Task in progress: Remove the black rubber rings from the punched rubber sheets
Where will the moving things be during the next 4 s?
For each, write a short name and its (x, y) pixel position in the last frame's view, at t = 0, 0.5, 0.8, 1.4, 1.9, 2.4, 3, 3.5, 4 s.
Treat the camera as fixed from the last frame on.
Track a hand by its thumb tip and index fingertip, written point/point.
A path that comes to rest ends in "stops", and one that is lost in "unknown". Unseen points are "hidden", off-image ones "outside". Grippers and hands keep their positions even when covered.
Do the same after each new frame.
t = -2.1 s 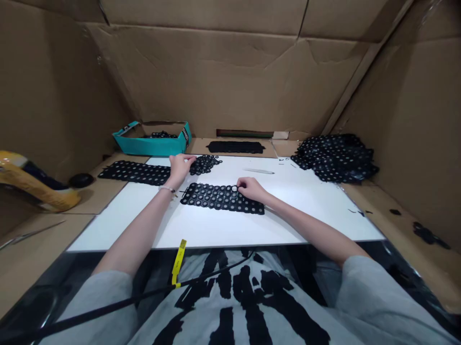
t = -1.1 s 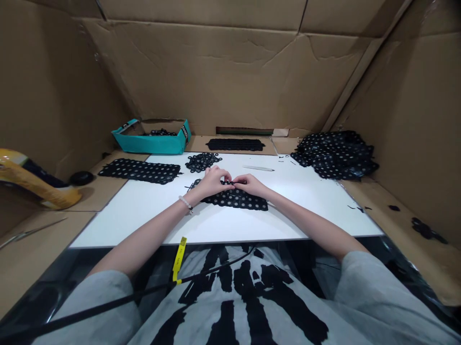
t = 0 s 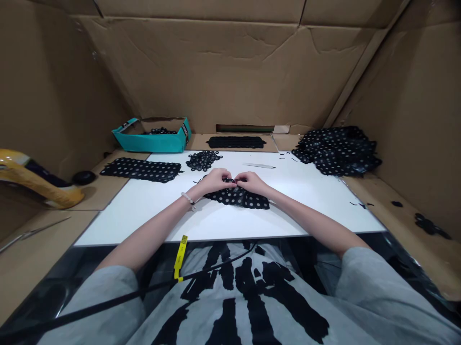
left hand: (237, 186)/(230, 185) (208, 160)/(209, 162) (216, 166)/(218, 162) (234, 186)/(231, 182) (203, 158)/(203, 157) (233, 183)/(230, 180) (201, 157)/(202, 158) (229, 179)/(228, 181) (234, 181)/(228, 180)

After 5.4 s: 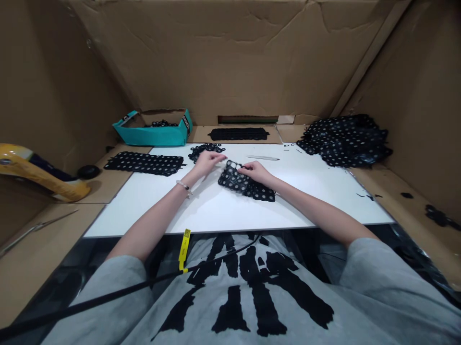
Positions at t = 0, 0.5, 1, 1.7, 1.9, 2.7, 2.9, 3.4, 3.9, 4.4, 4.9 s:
left hand: (221, 156)/(224, 160) (209, 151)/(211, 146) (231, 169)/(229, 166) (206, 149)/(206, 152) (201, 149)/(200, 150) (228, 171)/(233, 160) (230, 172)/(234, 158) (227, 172)/(229, 163) (202, 154)/(202, 152) (227, 165)/(227, 163) (232, 168)/(231, 170)

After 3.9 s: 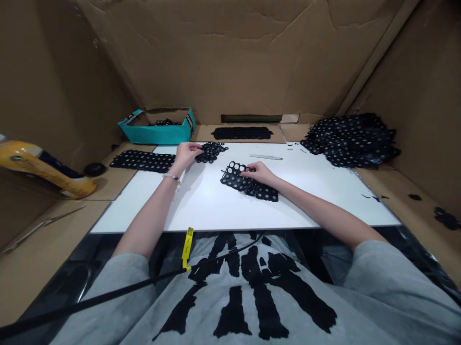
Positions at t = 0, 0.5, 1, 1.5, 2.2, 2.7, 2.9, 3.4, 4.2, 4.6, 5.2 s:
left hand: (205, 152)/(205, 150) (229, 164)/(229, 161) (235, 167)/(234, 168) (201, 148)/(202, 148) (238, 168)/(236, 167) (204, 145)/(204, 147) (207, 148)/(207, 147) (242, 172)/(241, 170) (214, 149)/(214, 141) (240, 168)/(240, 171) (208, 149)/(207, 151)

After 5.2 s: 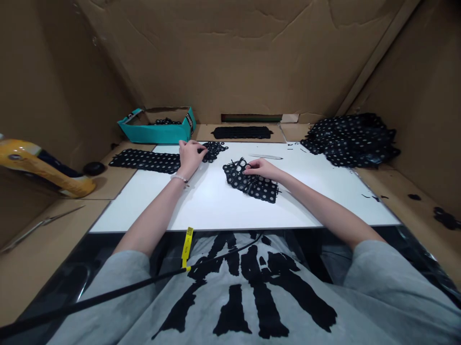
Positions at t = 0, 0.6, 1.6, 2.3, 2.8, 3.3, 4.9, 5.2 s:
black punched rubber sheet: (250, 181) (252, 181) (251, 180) (244, 176) (245, 178) (246, 179) (241, 175) (241, 174)
left hand: (208, 148)/(207, 151) (241, 166)/(241, 166) (242, 169)/(241, 167) (221, 151)/(222, 154) (206, 145)/(206, 147) (240, 166)/(240, 167) (205, 145)/(205, 146) (227, 155)/(227, 152)

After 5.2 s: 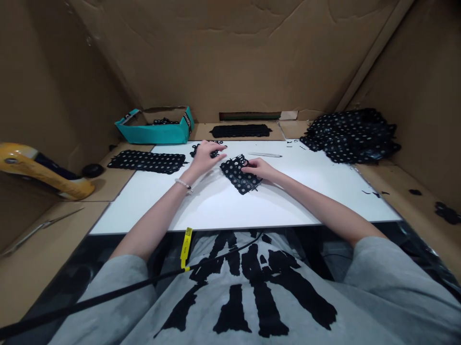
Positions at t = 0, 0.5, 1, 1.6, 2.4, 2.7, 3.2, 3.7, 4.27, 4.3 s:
left hand: (226, 155)/(226, 151) (235, 161)/(235, 163) unknown

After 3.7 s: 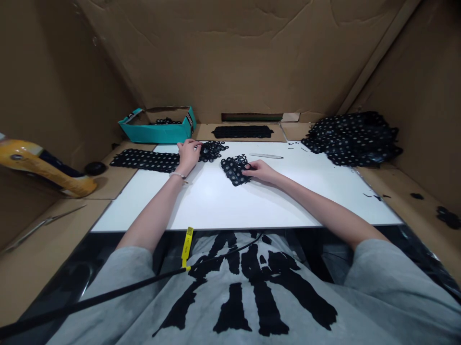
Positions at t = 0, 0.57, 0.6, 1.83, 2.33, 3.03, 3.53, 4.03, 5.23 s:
left hand: (200, 145)/(203, 145) (199, 147)/(204, 147) (199, 147)/(204, 147) (215, 144)/(216, 147) (206, 145)/(204, 142) (242, 170)/(241, 167) (235, 159)/(237, 161) (198, 149)/(198, 149) (201, 149)/(200, 149)

